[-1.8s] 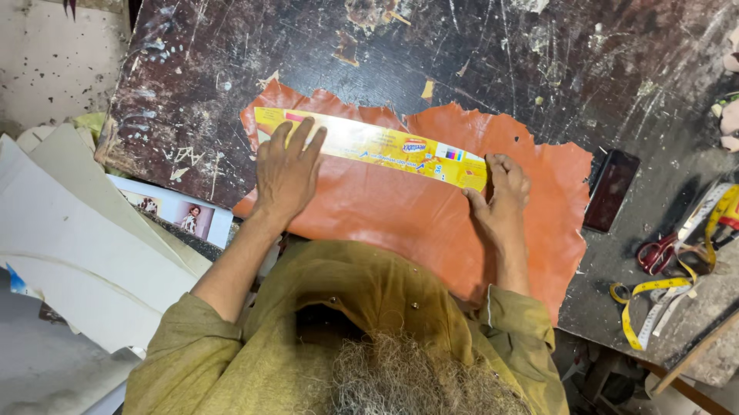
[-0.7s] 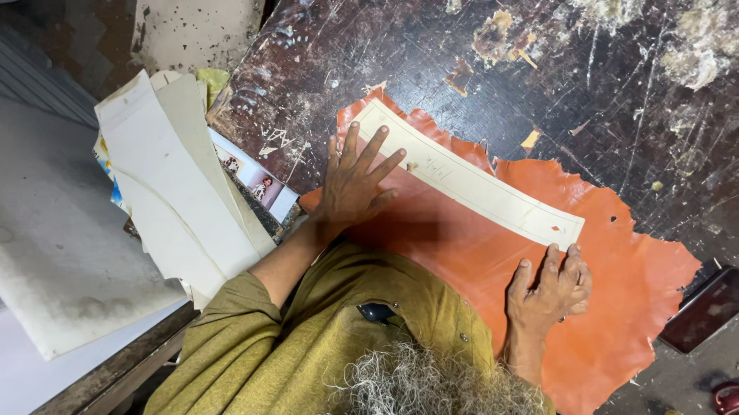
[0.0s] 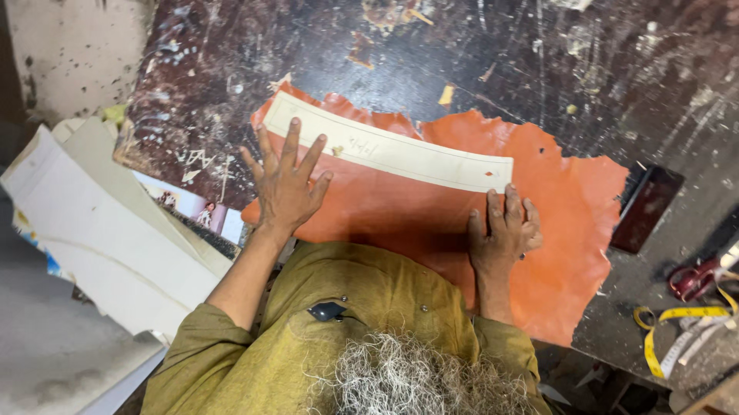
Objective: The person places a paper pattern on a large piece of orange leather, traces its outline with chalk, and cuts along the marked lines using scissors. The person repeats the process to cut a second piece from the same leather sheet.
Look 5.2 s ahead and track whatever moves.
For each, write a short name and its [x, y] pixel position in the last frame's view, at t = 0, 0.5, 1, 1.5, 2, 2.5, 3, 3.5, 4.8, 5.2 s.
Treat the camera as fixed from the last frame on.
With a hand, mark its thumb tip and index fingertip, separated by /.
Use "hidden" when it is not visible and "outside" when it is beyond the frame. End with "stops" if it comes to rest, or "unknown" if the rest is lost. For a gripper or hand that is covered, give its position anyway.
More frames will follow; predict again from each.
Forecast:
small pale chalk piece: [730, 324] [730, 324] [730, 324] [730, 324] [730, 324] [699, 268] [663, 204] [299, 114] hidden hidden
left hand: [329, 176]/[324, 138] [327, 169]/[323, 133] [341, 153]/[318, 136] [381, 152]/[324, 130] [384, 153]/[341, 138] [371, 144]/[326, 132] [377, 146]/[320, 108] [377, 150]/[323, 114] [366, 164]/[324, 125] [377, 158]/[319, 115]
right hand: [475, 214]/[491, 193] [479, 207]/[494, 187] [478, 208]/[496, 188] [563, 270]/[581, 257] [683, 332]/[701, 325] [720, 317]/[731, 308] [662, 210]/[667, 201] [313, 115]/[293, 110] [293, 86]/[288, 75] [360, 116]/[356, 106]

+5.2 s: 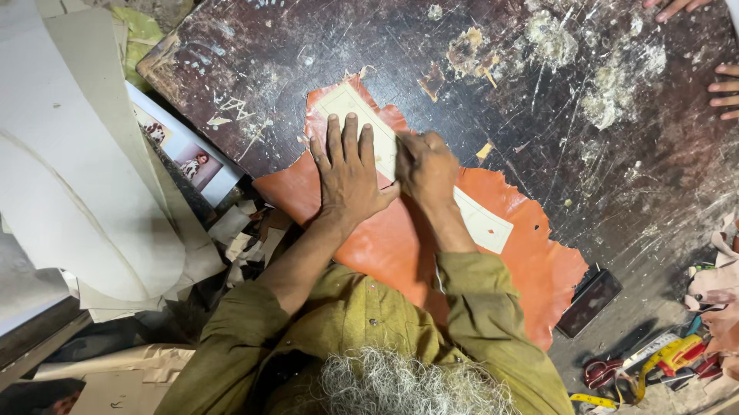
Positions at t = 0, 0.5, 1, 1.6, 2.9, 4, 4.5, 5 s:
curved paper pattern strip: [390, 161] [390, 161] [409, 175] [425, 192] stops
small pale chalk piece: hidden [525, 242] [492, 254] [505, 260] [489, 217] [534, 248] [460, 243] [490, 260]
left hand: [398, 187]/[362, 126] [401, 181]/[362, 127] [394, 183]/[376, 132] [393, 187]/[393, 152] [430, 263]/[459, 222] [435, 265]/[470, 224] [420, 228]/[448, 211] [431, 206]/[448, 211]
right hand: [400, 144]/[400, 134] [524, 248]/[529, 245] [491, 256]/[496, 255] [501, 261]/[508, 261] [492, 221]/[496, 216] [531, 251]/[538, 246] [463, 248]/[464, 246] [488, 266]/[491, 261]

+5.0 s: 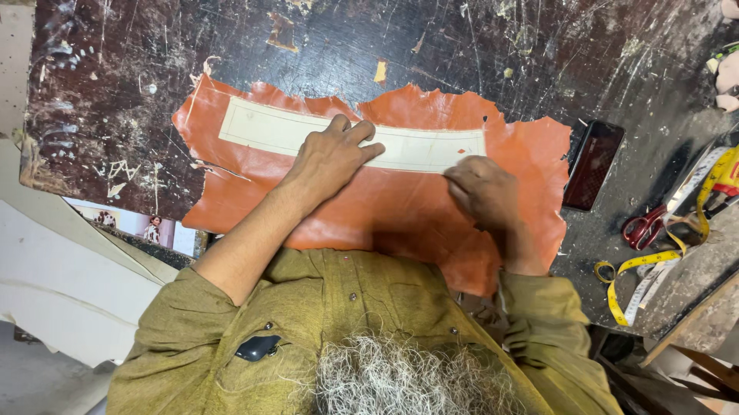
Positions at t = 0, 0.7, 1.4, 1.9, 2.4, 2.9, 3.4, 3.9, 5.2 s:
curved paper pattern strip: [351, 138] [351, 138] [351, 138] [351, 138] [346, 136] [320, 131] [318, 133] [333, 138] [333, 138]
small pale chalk piece: [446, 174] hidden hidden [385, 123] [441, 166] [427, 165] [423, 168] [258, 140] [540, 169]
left hand: [356, 152]/[378, 148] [380, 151]/[367, 126] [378, 151]/[367, 129] [378, 191]/[365, 149] [307, 179]/[283, 133] [287, 168]/[260, 125] [288, 169]/[260, 125] [231, 108]/[242, 107] [218, 159]/[190, 159]
right hand: [449, 181]/[449, 175] [400, 171]/[399, 169] [255, 160]/[249, 151] [383, 133]/[381, 125] [436, 169]/[436, 163] [421, 169]/[421, 167] [417, 170]/[416, 170] [258, 144]/[257, 136] [532, 160]/[568, 139]

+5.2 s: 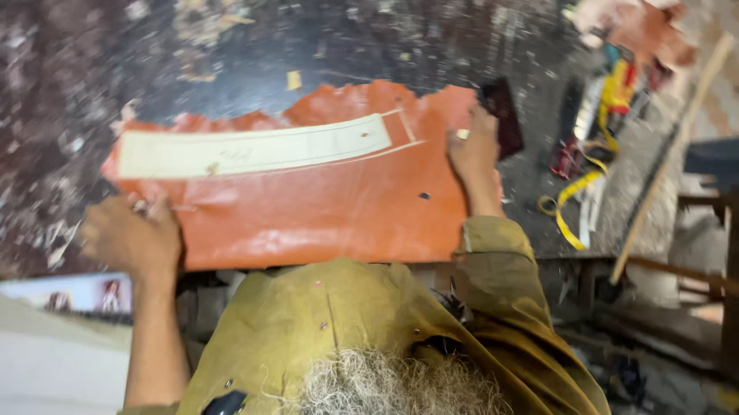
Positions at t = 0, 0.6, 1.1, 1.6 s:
left hand: [161, 201]/[132, 207] [336, 203]/[320, 187] [358, 193]/[343, 179] [402, 213]/[401, 194]
right hand: [451, 126]/[473, 100] [516, 147]/[531, 123] [507, 147]/[509, 123] [521, 180]/[535, 155]

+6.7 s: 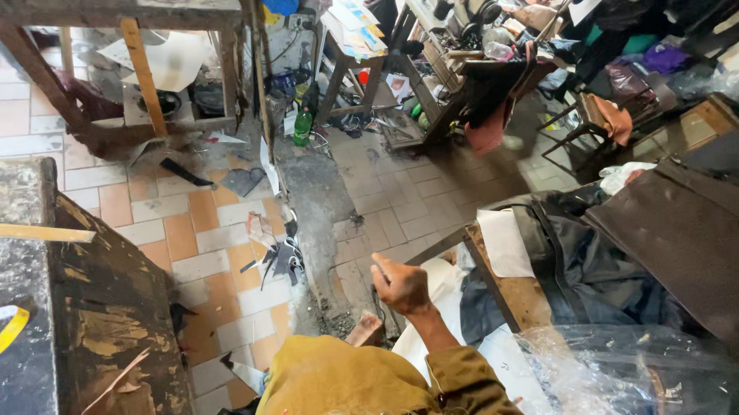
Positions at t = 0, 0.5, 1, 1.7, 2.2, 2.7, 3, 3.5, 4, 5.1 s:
right hand: [376, 268]/[376, 255] [387, 360]/[392, 350] [366, 363]/[369, 360] outside outside outside outside outside outside outside

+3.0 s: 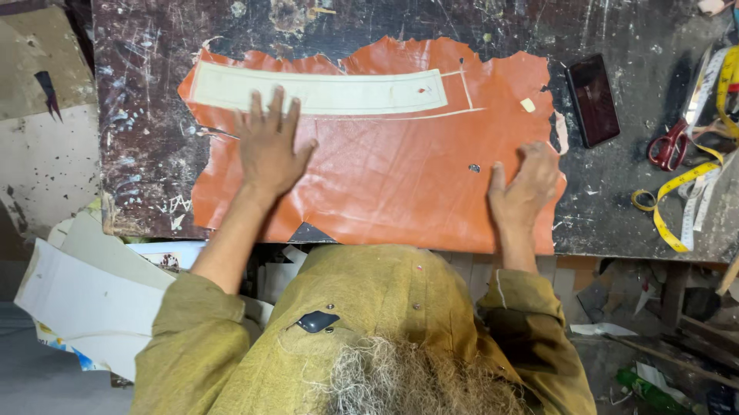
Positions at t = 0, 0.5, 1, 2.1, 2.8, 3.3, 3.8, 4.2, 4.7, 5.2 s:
curved paper pattern strip: [319, 93] [379, 147] [365, 144] [374, 145] [370, 144] [367, 145] [364, 138] stops
small pale chalk piece: [528, 105] [528, 105] [528, 105] [528, 105] [528, 105] [528, 105] [530, 106] [405, 102] hidden hidden
left hand: [313, 141]/[291, 96] [330, 187]/[316, 148] [317, 187]/[301, 149] [318, 187]/[296, 147] [319, 190]/[298, 147] [318, 190]/[298, 147] [321, 183]/[300, 142] [321, 181]/[299, 138] [323, 182]/[306, 152] [323, 184]/[298, 140]
right hand: [496, 169]/[524, 148] [434, 173]/[444, 144] [439, 170]/[460, 139] [441, 167]/[456, 141] [442, 165]/[457, 139] [444, 171]/[460, 140] [534, 114]/[539, 101] [406, 108]/[400, 97] [252, 136]/[249, 138] [273, 82]/[258, 82]

